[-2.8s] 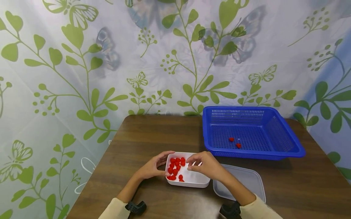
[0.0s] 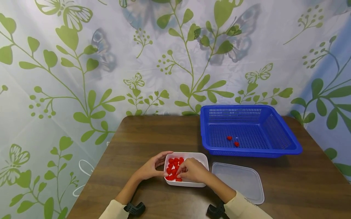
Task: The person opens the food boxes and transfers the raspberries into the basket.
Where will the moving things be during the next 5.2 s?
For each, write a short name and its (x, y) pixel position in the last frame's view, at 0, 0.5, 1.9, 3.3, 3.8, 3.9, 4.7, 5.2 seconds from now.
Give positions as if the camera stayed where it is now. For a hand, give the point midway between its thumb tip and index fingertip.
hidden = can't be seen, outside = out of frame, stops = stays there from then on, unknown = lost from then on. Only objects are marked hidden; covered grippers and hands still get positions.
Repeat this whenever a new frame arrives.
red raspberry: hidden hidden (184, 157) (213, 134) (216, 134) (217, 135) (222, 140) (220, 143)
right hand: (180, 177) (180, 178) (188, 156) (217, 134) (221, 134) (221, 135) (226, 140) (227, 140)

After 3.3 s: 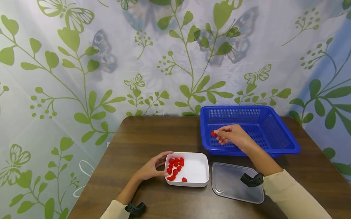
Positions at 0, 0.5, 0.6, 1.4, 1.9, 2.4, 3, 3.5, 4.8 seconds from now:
red raspberry: (213, 134) (216, 134) (217, 134) (221, 139) (220, 143) (212, 144) stops
right hand: (217, 134) (221, 134) (221, 135) (226, 140) (226, 140) (223, 132) (215, 140) (201, 150) (186, 162)

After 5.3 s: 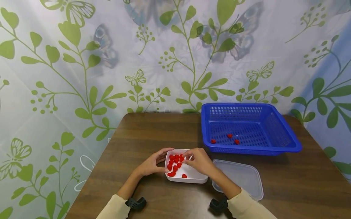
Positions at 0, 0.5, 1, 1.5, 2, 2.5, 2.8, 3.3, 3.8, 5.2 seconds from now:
red raspberry: (182, 159) (182, 159) (182, 160) (182, 160) (182, 160) (183, 160) (184, 157) (185, 151) (193, 143) (213, 133)
right hand: (185, 160) (185, 161) (185, 162) (186, 163) (187, 163) (186, 163) (187, 160) (189, 154) (197, 147) (218, 136)

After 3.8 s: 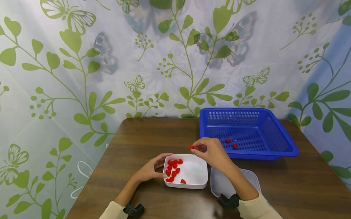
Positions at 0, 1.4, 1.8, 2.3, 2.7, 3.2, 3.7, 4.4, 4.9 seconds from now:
red raspberry: (191, 147) (211, 137) (219, 136) (222, 138) (223, 143) (226, 147) stops
right hand: (195, 151) (216, 140) (224, 138) (227, 141) (227, 145) (227, 143) (226, 137) (208, 149) (194, 161)

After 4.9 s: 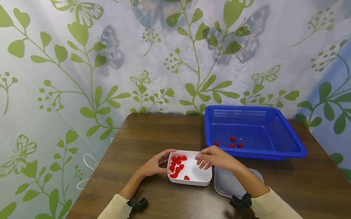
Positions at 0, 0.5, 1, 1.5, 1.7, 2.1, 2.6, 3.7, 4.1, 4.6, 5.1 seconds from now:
red raspberry: (186, 178) (186, 178) (180, 177) (178, 176) (177, 176) hidden hidden (187, 159) (194, 151) (203, 144) (213, 137)
right hand: (199, 159) (195, 168) (186, 172) (181, 173) (180, 174) (180, 176) (180, 176) (192, 158) (199, 151) (209, 144) (219, 137)

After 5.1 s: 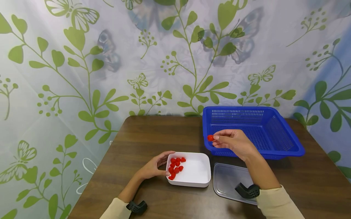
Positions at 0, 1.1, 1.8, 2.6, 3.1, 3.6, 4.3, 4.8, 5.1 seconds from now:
red raspberry: (211, 138) (230, 131) (230, 133) (225, 135) (225, 138) (224, 143) stops
right hand: (216, 138) (237, 131) (237, 133) (230, 134) (231, 138) (231, 137) (224, 129) (210, 133) (202, 137)

